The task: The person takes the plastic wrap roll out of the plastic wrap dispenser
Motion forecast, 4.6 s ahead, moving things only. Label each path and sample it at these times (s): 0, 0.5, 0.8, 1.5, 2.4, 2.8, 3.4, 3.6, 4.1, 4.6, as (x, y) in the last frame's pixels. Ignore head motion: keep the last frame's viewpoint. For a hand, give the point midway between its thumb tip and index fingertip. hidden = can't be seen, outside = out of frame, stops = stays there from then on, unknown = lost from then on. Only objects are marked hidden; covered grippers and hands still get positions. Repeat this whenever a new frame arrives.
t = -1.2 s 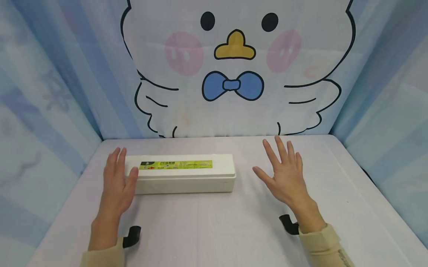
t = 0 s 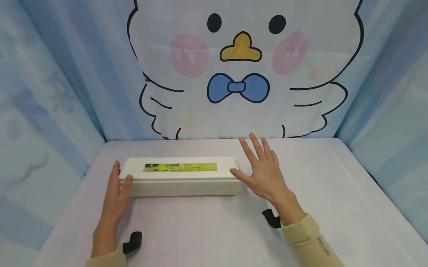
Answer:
white dispenser lid with green label: (182, 168) (182, 168) (182, 168) (182, 168) (181, 168) (180, 168) (184, 160) (187, 157) (198, 150) (215, 150)
right hand: (238, 155) (225, 154) (220, 155) (207, 161) (202, 171) (203, 170) (209, 163) (213, 161) (226, 158) (242, 159)

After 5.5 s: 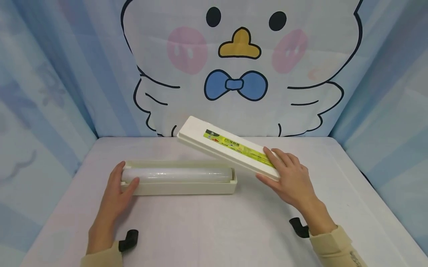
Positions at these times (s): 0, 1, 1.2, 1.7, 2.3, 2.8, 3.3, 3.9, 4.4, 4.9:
white dispenser lid with green label: (237, 148) (265, 152) (269, 154) (277, 161) (282, 165) (286, 167) (287, 169) stops
right hand: (262, 161) (284, 165) (286, 167) (293, 171) (297, 174) (300, 177) (300, 179) (298, 183) (298, 177) (285, 169)

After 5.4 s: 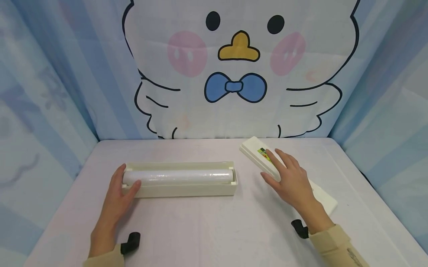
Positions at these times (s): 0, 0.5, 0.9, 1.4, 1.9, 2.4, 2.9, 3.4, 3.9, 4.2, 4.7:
right hand: (265, 162) (256, 159) (248, 158) (240, 158) (229, 161) (220, 165) (215, 170) (212, 173) stops

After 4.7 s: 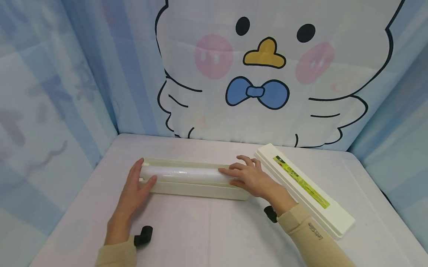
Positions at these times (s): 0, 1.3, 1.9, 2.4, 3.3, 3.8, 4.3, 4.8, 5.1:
plastic wrap roll: (193, 175) (192, 175) (192, 174) (192, 174) (193, 173) (198, 167) (210, 161) (219, 154) (230, 152)
right hand: (227, 177) (220, 179) (219, 178) (219, 178) (219, 177) (226, 174) (236, 172) (246, 168) (254, 167)

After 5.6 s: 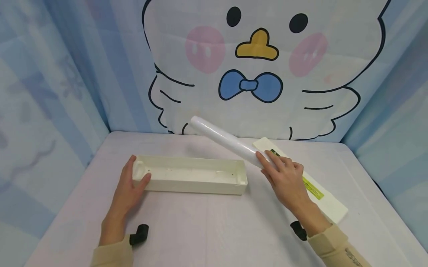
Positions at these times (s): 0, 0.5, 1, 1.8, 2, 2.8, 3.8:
plastic wrap roll: (238, 146) (248, 146) (257, 149) (265, 161) (266, 163) (265, 169) hidden
right hand: (260, 162) (269, 164) (274, 167) (280, 174) (281, 176) (279, 181) unknown

